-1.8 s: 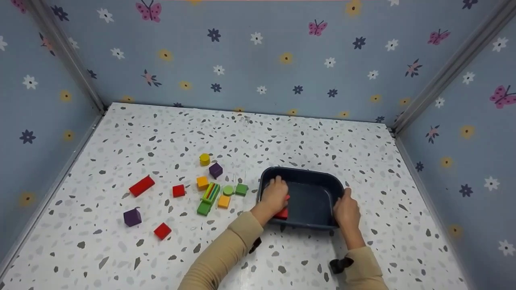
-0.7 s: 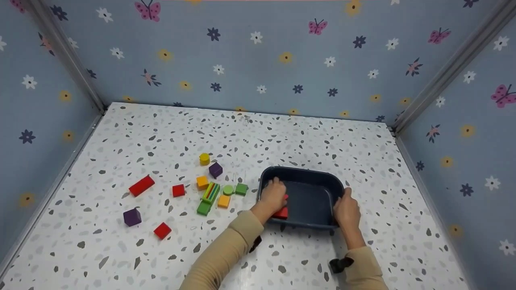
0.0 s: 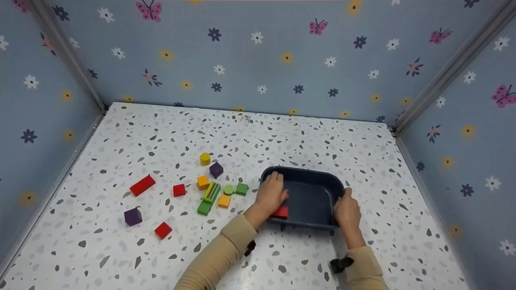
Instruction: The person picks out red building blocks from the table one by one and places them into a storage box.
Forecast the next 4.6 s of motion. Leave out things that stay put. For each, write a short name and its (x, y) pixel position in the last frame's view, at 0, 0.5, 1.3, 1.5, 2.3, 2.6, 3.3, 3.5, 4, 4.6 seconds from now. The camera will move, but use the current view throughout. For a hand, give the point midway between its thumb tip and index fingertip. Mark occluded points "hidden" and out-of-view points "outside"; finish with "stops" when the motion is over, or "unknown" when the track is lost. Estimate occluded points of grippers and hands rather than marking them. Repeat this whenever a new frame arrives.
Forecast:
left hand: (278, 181) (272, 178) (248, 191) (239, 195) (210, 202) (198, 204) (175, 212) (170, 215) (164, 218) (164, 222)

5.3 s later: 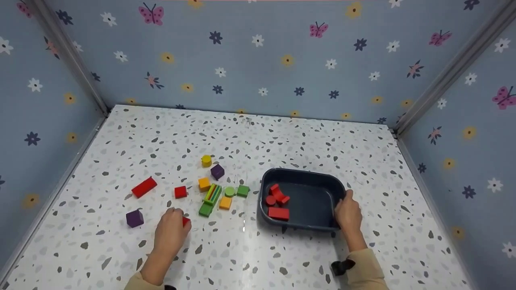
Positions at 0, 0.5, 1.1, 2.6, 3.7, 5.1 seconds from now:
red cube block: (185, 222) (203, 213) (227, 205) (280, 203) (300, 204) hidden
left hand: (182, 216) (201, 207) (225, 197) (279, 196) (297, 201) (293, 209)

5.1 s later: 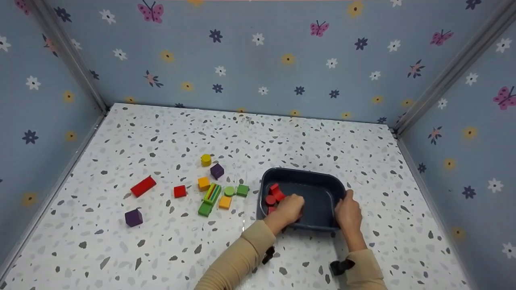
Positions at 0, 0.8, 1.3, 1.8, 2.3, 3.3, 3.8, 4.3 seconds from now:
left hand: (293, 208) (296, 203) (292, 192) (270, 187) (244, 186) (197, 187) (184, 187) (182, 184)

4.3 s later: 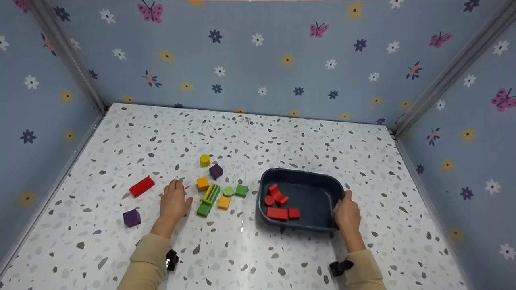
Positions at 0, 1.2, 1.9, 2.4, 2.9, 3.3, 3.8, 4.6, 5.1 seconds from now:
red cube block: hidden (182, 191) (190, 188) (207, 187) (223, 188) (236, 188) (256, 188) (287, 193) (296, 196)
left hand: (181, 185) (178, 188) (188, 184) (204, 182) (222, 183) (236, 184) (255, 184) (284, 188) (292, 192)

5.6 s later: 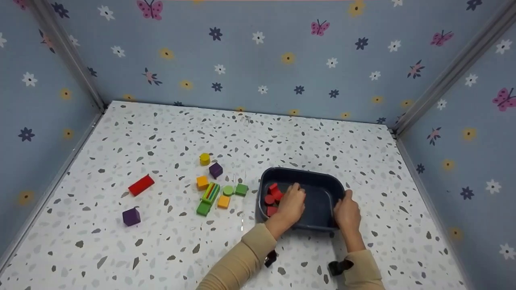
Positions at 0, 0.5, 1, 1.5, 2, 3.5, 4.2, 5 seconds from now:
left hand: (297, 195) (295, 196) (295, 196) (295, 197) (298, 195) (268, 188) (233, 189) (186, 188)

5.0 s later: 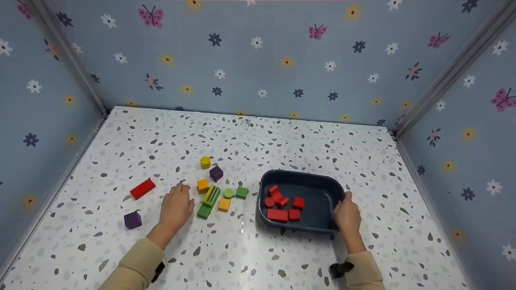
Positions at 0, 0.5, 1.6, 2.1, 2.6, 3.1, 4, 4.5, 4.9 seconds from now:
long red rectangular block: (143, 189) (143, 189) (146, 187) (147, 186) (147, 186) (146, 186) (161, 178) (174, 180) (187, 180)
left hand: (186, 191) (158, 189) (138, 183) (141, 184) (138, 185) (139, 185) (154, 176) (167, 176) (182, 177)

